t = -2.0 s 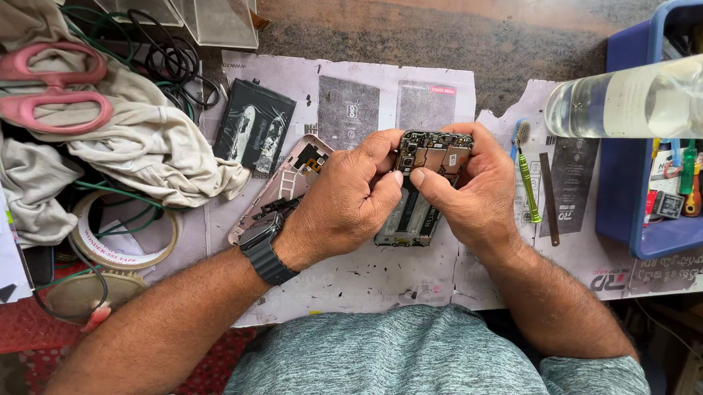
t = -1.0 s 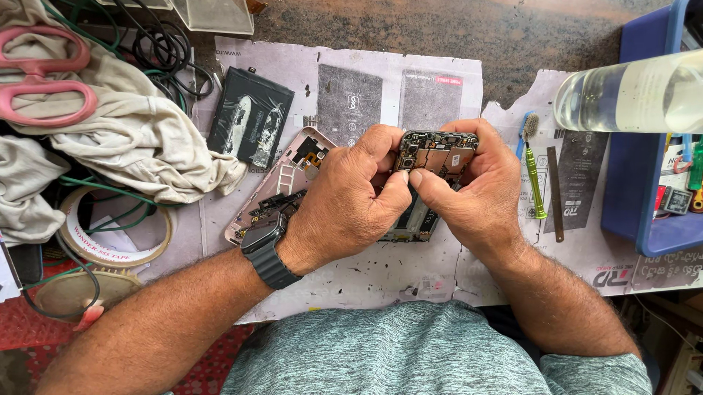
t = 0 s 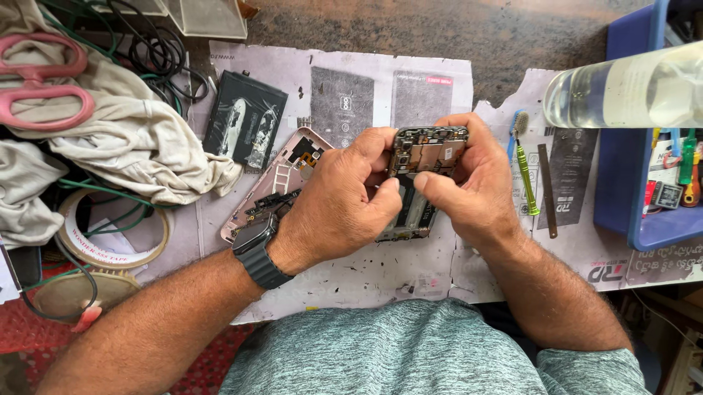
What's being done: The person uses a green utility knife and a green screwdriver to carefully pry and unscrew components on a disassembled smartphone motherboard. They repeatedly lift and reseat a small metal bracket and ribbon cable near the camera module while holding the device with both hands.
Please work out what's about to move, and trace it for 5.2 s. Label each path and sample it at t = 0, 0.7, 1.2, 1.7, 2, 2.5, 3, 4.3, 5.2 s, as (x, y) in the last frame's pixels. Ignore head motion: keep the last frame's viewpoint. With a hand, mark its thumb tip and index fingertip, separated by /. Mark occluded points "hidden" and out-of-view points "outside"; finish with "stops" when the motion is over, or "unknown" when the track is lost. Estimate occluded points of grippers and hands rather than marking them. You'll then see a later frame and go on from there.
disassembled smartphone with exposed motherboard: (417, 184) (419, 184) (420, 181) (414, 173) (414, 175) (416, 174) (415, 174) (411, 177) (404, 179)
left hand: (393, 184)/(407, 142) (398, 173)/(402, 149) (400, 175)/(405, 153) (384, 168)/(402, 116) (387, 170)/(406, 113) (389, 174)/(410, 119) (383, 175)/(404, 118) (397, 160)/(402, 139) (390, 163)/(396, 137)
right hand: (418, 178)/(433, 133) (413, 172)/(431, 135) (414, 170)/(437, 137) (424, 179)/(467, 126) (381, 238)/(392, 164) (383, 238)/(392, 163) (382, 230)/(397, 163) (402, 159)/(426, 120) (413, 171)/(424, 115)

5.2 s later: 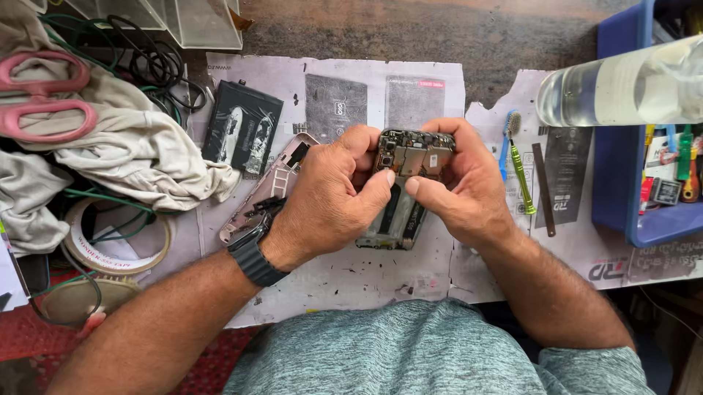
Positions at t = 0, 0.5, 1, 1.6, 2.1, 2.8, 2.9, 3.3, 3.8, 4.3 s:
disassembled smartphone with exposed motherboard: (403, 189) (402, 186) (407, 188) (421, 186) (417, 197) (418, 200) (418, 200) (419, 200) (415, 203) (413, 204)
left hand: (389, 174)/(394, 152) (387, 174)/(392, 151) (391, 175)/(393, 155) (390, 183)/(409, 133) (390, 168)/(406, 165) (392, 172)/(405, 164) (393, 172)/(406, 164) (395, 169)/(406, 170) (389, 176)/(398, 171) (389, 178)/(397, 176)
right hand: (411, 182)/(419, 133) (436, 186)/(427, 156) (438, 183)/(428, 162) (450, 168)/(436, 149) (431, 186)/(429, 156) (431, 190)/(431, 161) (432, 190)/(431, 161) (434, 191)/(434, 162) (429, 197)/(430, 170) (427, 195)/(428, 168)

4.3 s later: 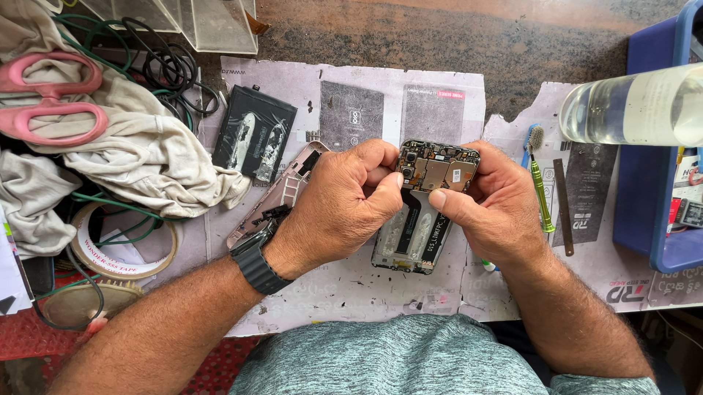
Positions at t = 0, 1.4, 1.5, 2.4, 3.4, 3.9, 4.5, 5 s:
right hand: (437, 197)/(438, 167) (436, 195)/(439, 161) (436, 192)/(438, 160) (432, 204)/(438, 145) (437, 189)/(439, 156) (447, 198)/(440, 155) (444, 190)/(440, 159) (445, 191)/(440, 162)

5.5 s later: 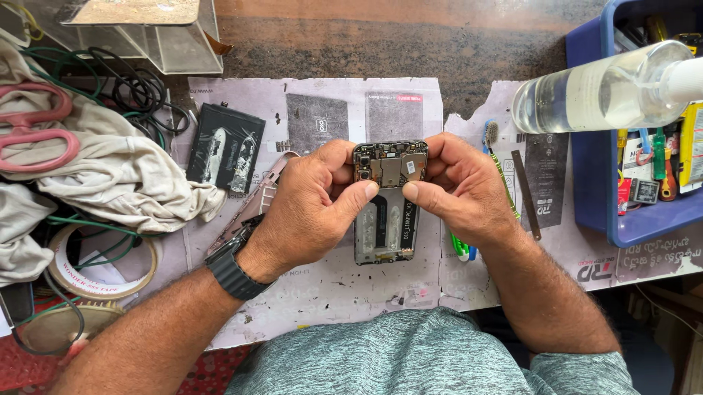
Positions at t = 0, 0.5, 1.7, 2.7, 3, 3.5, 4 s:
disassembled smartphone with exposed motherboard: (388, 203) (385, 218) (385, 224) (376, 228) (377, 230) (375, 233) (372, 234)
left hand: (371, 188)/(374, 168) (376, 189)/(379, 169) (376, 191)/(386, 181) (376, 201)/(379, 188) (365, 198)/(376, 189) (373, 204)/(375, 190) (375, 203)/(368, 191)
right hand: (411, 190)/(408, 163) (409, 197)/(402, 177) (409, 190)/(401, 160) (404, 196)/(394, 177) (407, 197)/(397, 178) (401, 199)/(396, 180) (401, 211)/(391, 184)

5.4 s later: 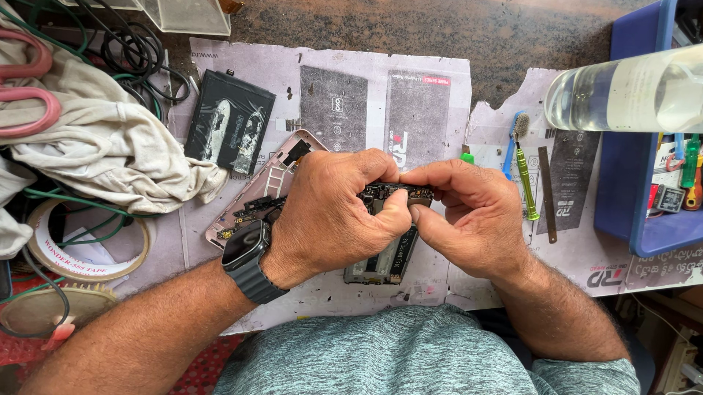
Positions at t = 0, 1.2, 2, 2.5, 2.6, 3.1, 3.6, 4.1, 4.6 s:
disassembled smartphone with exposed motherboard: (387, 232) (399, 223) (398, 223) (403, 223) (401, 224) (401, 220) (406, 218) (406, 222) (409, 224)
left hand: (403, 195)/(397, 184) (393, 191)/(405, 178) (393, 182)/(401, 180) (385, 181)/(407, 174) (385, 182)/(406, 176) (389, 179)/(401, 171) (394, 186)/(400, 178) (394, 189)/(396, 184) (400, 194)/(399, 190)
right hand: (417, 210)/(407, 180) (425, 190)/(418, 172) (417, 207)/(411, 179) (425, 206)/(418, 180) (426, 206)/(420, 179) (425, 207)/(418, 181) (429, 211)/(428, 185) (426, 217)/(427, 192) (422, 222)/(424, 195)

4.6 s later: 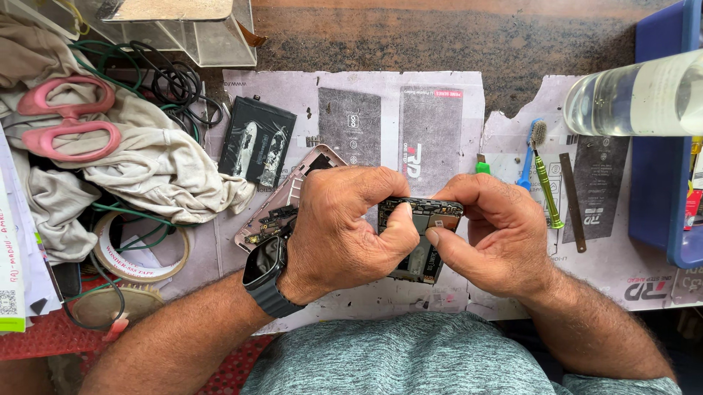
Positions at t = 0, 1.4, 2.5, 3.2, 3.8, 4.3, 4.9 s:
disassembled smartphone with exposed motherboard: (416, 237) (412, 234) (427, 229) (428, 230) (412, 226) stops
left hand: (405, 209)/(404, 205) (396, 206)/(408, 194) (424, 205)/(439, 179) (417, 207)/(430, 185) (422, 196)/(424, 184) (416, 194)/(421, 183) (411, 187)/(412, 180)
right hand: (433, 235)/(433, 209) (433, 221)/(433, 193) (453, 196)/(448, 180) (453, 201)/(444, 177) (439, 205)/(429, 180) (429, 197)/(424, 184) (443, 201)/(428, 178)

